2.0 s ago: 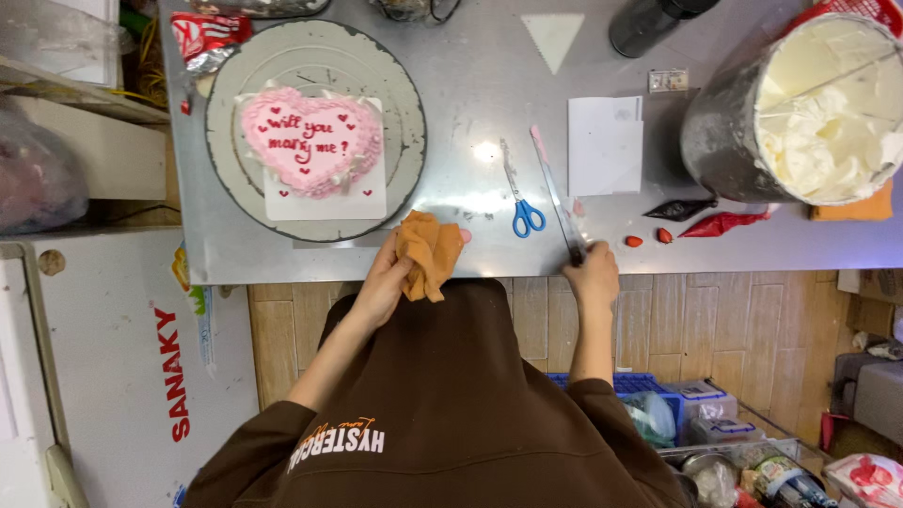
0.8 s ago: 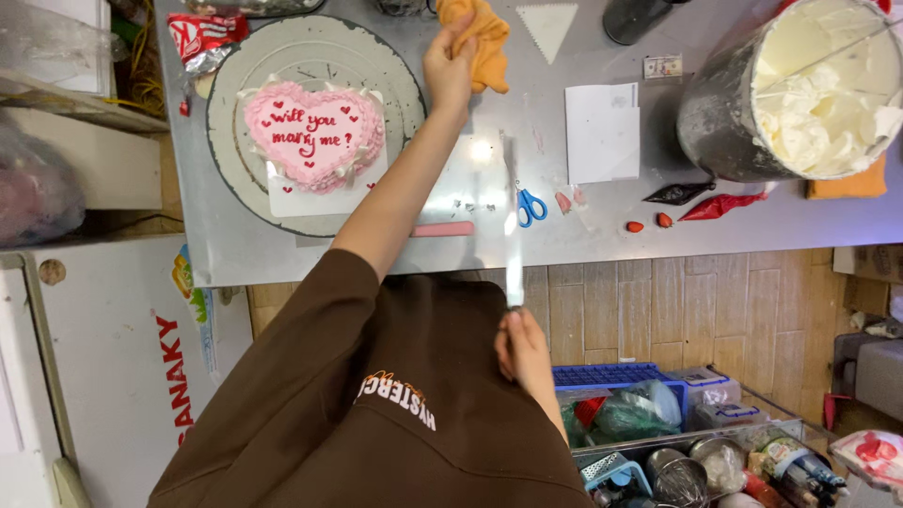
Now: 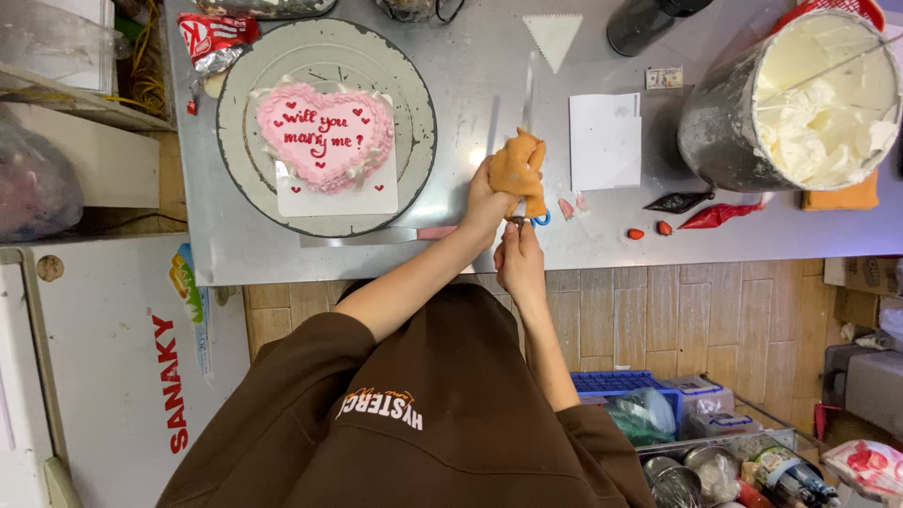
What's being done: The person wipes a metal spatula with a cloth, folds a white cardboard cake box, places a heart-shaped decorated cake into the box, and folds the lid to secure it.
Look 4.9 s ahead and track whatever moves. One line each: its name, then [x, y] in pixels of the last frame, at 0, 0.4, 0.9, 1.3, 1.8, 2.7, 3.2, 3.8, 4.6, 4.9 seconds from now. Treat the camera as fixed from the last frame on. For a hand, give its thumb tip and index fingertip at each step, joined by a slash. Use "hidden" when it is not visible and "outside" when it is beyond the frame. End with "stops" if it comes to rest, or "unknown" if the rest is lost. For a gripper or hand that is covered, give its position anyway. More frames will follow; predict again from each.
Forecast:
orange cloth: [519, 169] [505, 108] [500, 207] [384, 289] [166, 463] [64, 409] [210, 308] [293, 303] [348, 310] [343, 329]
long metal spatula with wooden handle: [525, 134] [519, 241] [606, 171] [559, 214] [374, 247] [293, 226] [270, 234] stops
blue-handled scissors: [540, 216] [540, 216] [540, 216] [540, 216] [540, 216] [540, 216] [540, 216] [534, 208] [533, 194] [533, 194]
left hand: [524, 187]/[514, 156] [516, 110]/[492, 99] [498, 211]/[501, 201] [397, 290]/[411, 254] [134, 463]/[184, 443] [27, 443]/[88, 385] [176, 333]/[204, 296] [261, 338]/[286, 295] [328, 365]/[331, 306] [345, 374]/[316, 314]
right hand: [510, 224]/[504, 239] [518, 307]/[510, 319] [591, 234]/[603, 222] [558, 259]/[568, 261] [433, 238]/[427, 228] [343, 253]/[347, 222] [419, 278]/[425, 253] [539, 221]/[561, 203] [564, 62]/[548, 60] [532, 81]/[521, 80]

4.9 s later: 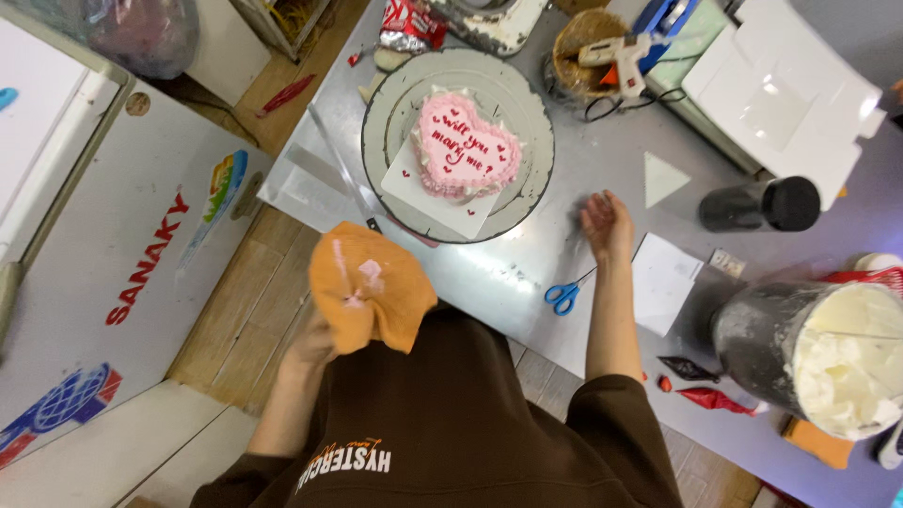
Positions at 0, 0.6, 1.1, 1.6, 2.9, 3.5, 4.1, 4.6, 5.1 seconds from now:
orange cloth: [370, 288] [532, 274] [527, 248] stops
white cardboard cake box: [790, 96] [790, 96] [807, 71] outside outside [11, 491] [15, 506] outside outside
left hand: [351, 325]/[355, 262] [510, 275]/[510, 246] [534, 256]/[543, 247] [569, 253]/[583, 244] [74, 419]/[51, 375] [140, 464]/[150, 434] [276, 424]/[218, 349] [271, 415]/[233, 353] [274, 417]/[238, 350]
right hand: [615, 196]/[605, 190] [662, 224]/[654, 219] [743, 133]/[715, 138] [834, 153]/[799, 148] [316, 281]/[338, 249] [269, 367]/[276, 345] [298, 370]/[303, 344] [328, 337]/[324, 338] [302, 339]/[311, 353]

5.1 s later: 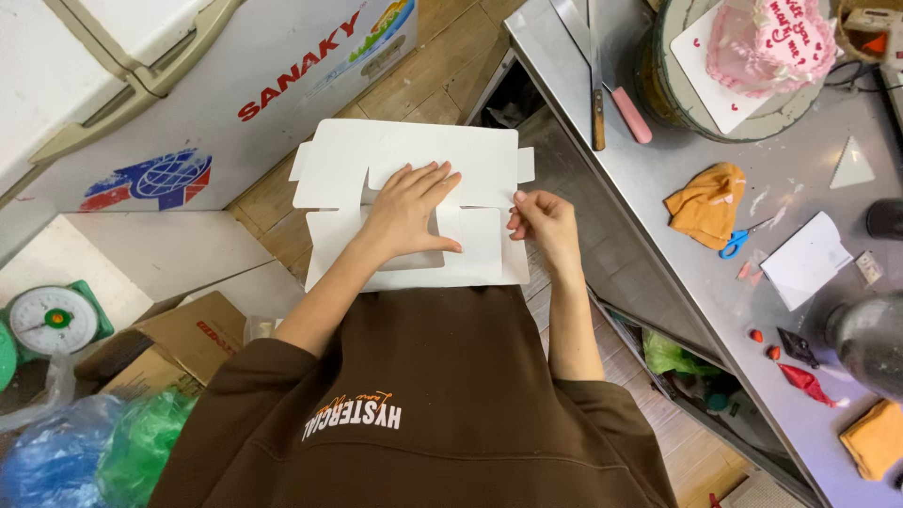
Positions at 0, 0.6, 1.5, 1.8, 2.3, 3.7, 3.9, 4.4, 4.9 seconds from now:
white cardboard cake box: [416, 205] [411, 203] [407, 199] [397, 201] [405, 226] [402, 202] [407, 209] [416, 211] [423, 128]
left hand: [459, 253]/[455, 176] [457, 249]/[451, 168] [464, 239]/[458, 184] [421, 240]/[426, 165] [378, 219]/[361, 198] [396, 192]/[387, 177] [405, 191]/[393, 187] [394, 188]/[380, 190] [257, 141]/[240, 117]
right hand: [522, 193]/[518, 212] [504, 204]/[503, 210] [454, 231]/[459, 194] [452, 218]/[459, 200] [452, 217]/[461, 206] [465, 190]/[473, 179] [466, 191]/[473, 180] [473, 187]/[482, 176] [507, 172]/[506, 179]

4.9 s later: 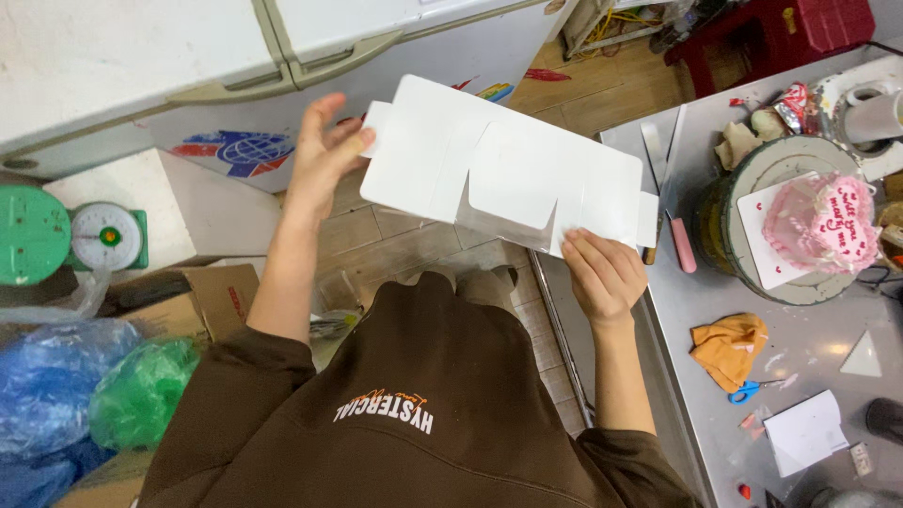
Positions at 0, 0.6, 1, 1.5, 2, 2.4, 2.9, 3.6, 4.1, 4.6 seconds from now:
white cardboard cake box: [508, 176] [527, 132] [514, 162] [493, 181] [487, 190] [498, 186] [520, 176] [519, 188] [471, 247] [467, 248]
left hand: [361, 133]/[351, 108] [481, 224]/[496, 199] [434, 249]/[445, 183] [442, 250]/[411, 116] [458, 159]/[447, 92] [423, 284]/[482, 214] [464, 172]/[476, 127] [492, 190]/[508, 123] [451, 223]/[453, 201] [460, 221]/[460, 206]
right hand: [568, 240]/[566, 245] [508, 226]/[583, 187] [579, 229]/[575, 214] [527, 248]/[526, 229] [514, 242]/[579, 187] [579, 202]/[579, 192] [647, 212]/[587, 181] [529, 204]/[571, 167] [471, 270]/[523, 185] [471, 240]/[506, 186]

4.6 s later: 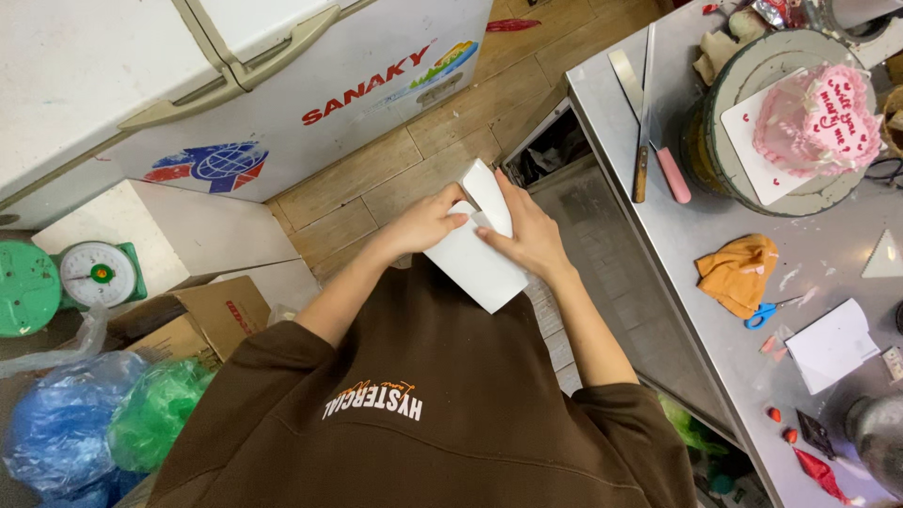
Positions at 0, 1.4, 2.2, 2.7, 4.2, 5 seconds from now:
white cardboard cake box: [477, 243] [531, 204] [540, 237] [537, 242] [457, 190] [549, 89]
pink heart-shaped cake on white board: [818, 121] [818, 121] [818, 121] [818, 121] [818, 121] [778, 191]
left hand: [464, 217]/[461, 202] [432, 267]/[448, 176] [472, 290]/[535, 211] [483, 261]/[516, 199] [432, 203]/[406, 182] [513, 95]/[474, 77]
right hand: [480, 234]/[503, 172] [653, 132]/[636, 112] [582, 221]/[553, 194] [585, 214]/[562, 191] [656, 197]/[651, 194] [685, 259]/[700, 260]

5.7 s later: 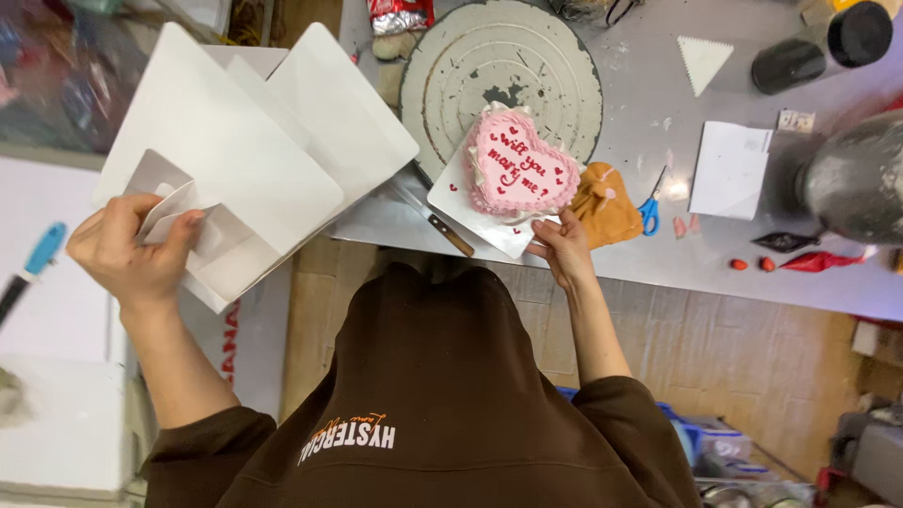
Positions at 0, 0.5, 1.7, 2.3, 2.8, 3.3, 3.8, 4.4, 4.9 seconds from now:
white cardboard cake box: [251, 162] [337, 66] [435, 71] [426, 58] [432, 56] [437, 38] [442, 43] [435, 47] [423, 50]
pink heart-shaped cake on white board: [519, 168] [540, 247] [484, 240] [476, 222] [474, 189] [458, 143] [459, 131] [405, 52] [389, 43]
left hand: [201, 216]/[161, 221] [317, 92]/[283, 35] [396, 74]/[386, 29] [391, 131]/[419, 98] [391, 128]/[425, 96] [401, 126]/[429, 88] [405, 130]/[435, 94] [413, 133]/[440, 105] [408, 147]/[421, 119]
right hand: [538, 223]/[540, 204] [541, 304]/[556, 287] [489, 297]/[510, 279] [480, 285]/[503, 267] [481, 260]/[501, 250] [454, 215]/[471, 213] [450, 193]/[459, 188] [448, 146]/[450, 153] [450, 159]/[457, 162]

